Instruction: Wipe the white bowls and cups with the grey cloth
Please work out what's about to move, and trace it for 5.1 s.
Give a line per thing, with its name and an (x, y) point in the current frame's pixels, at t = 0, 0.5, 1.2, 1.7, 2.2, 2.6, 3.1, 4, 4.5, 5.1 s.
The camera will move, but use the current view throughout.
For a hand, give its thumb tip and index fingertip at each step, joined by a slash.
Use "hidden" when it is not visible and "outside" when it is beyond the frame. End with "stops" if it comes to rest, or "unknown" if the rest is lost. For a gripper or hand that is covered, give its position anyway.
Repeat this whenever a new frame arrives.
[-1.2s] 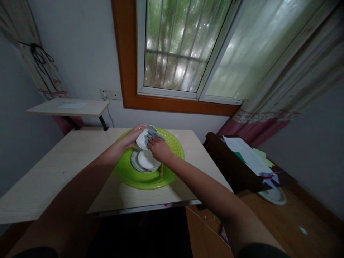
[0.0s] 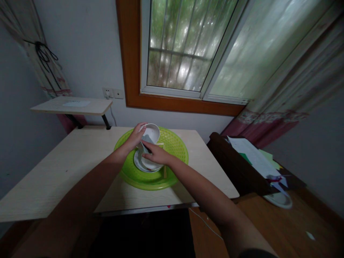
grey cloth: (147, 142) (154, 136) (147, 141) (152, 139) (146, 138) (148, 135) (147, 134) (146, 131) (146, 136) (145, 134)
left hand: (146, 128)/(147, 124) (146, 128)/(147, 125) (145, 128)/(147, 124) (146, 129)/(148, 125) (145, 127)/(147, 124) (144, 125)/(145, 123) stops
right hand: (142, 155)/(140, 140) (144, 151)/(147, 145) (140, 155)/(141, 142) (142, 151)/(143, 145) (138, 143)/(147, 146) (142, 144)/(144, 141) (144, 140)/(148, 138) (138, 152)/(140, 140) (139, 148)/(147, 141) (142, 146)/(148, 139)

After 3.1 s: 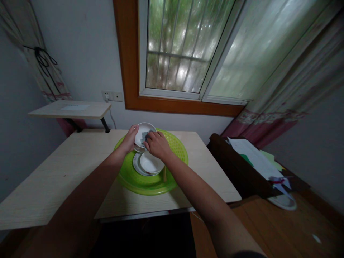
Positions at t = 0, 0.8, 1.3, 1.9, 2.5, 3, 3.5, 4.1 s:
right hand: (143, 143)/(148, 141) (138, 155)/(140, 143) (138, 151)/(146, 144) (141, 149)/(147, 142) (139, 152)/(141, 143) (140, 152)/(142, 138) (139, 153)/(144, 147) (140, 153)/(142, 136)

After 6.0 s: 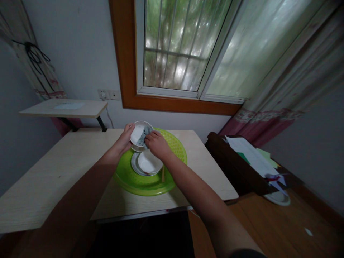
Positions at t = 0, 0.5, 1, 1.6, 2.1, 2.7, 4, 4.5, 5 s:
grey cloth: (146, 134) (139, 138) (140, 137) (147, 133) (146, 131) (143, 139) (141, 141) (151, 134) (141, 143)
right hand: (147, 143)/(146, 143) (136, 149)/(135, 140) (136, 149)/(138, 142) (143, 148)/(143, 138) (142, 150)/(140, 135) (137, 151)/(141, 146) (137, 153)/(135, 143) (147, 145)/(145, 137) (138, 154)/(135, 142)

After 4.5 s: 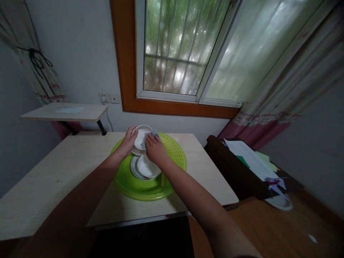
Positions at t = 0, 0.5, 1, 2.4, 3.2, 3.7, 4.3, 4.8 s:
grey cloth: (150, 137) (141, 147) (150, 137) (147, 139) (145, 140) (145, 141) (154, 134) (147, 140)
right hand: (146, 148)/(144, 140) (138, 158)/(134, 145) (146, 149)/(143, 142) (144, 149)/(142, 146) (141, 154)/(137, 145) (140, 153)/(137, 143) (146, 143)/(144, 138) (142, 152)/(138, 144)

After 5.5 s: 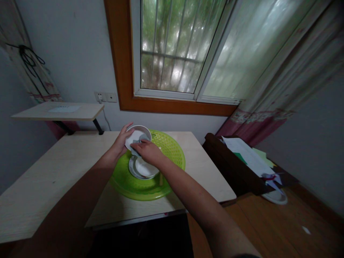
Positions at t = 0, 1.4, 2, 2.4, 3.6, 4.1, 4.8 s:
small white bowl with red and black print: (138, 138) (140, 135) (139, 135) (136, 133) (144, 141) (147, 139) (146, 137)
grey cloth: (141, 140) (138, 145) (138, 144) (145, 136) hidden hidden (153, 134)
left hand: (135, 130)/(134, 123) (133, 128)/(134, 124) (131, 128)/(134, 124) (129, 126)/(130, 123) (138, 132)/(141, 128) (140, 144)/(143, 134) (139, 143)/(145, 133)
right hand: (138, 151)/(132, 146) (136, 156)/(133, 143) (135, 151)/(133, 145) (141, 144)/(139, 139) (151, 141)/(149, 137) (156, 136)/(153, 134) (155, 140)/(148, 130)

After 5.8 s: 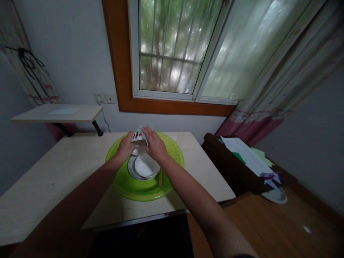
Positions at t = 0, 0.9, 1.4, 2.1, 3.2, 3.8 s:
small white bowl with red and black print: (140, 138) (144, 140) (145, 144) (146, 142) (139, 137) (140, 135)
grey cloth: (144, 133) hidden hidden (156, 134) (145, 129) (149, 134)
left hand: (134, 143)/(138, 138) (136, 143)/(140, 133) (142, 144)/(144, 134) (139, 136)/(143, 134) (142, 143)/(138, 129) (144, 141)/(137, 129)

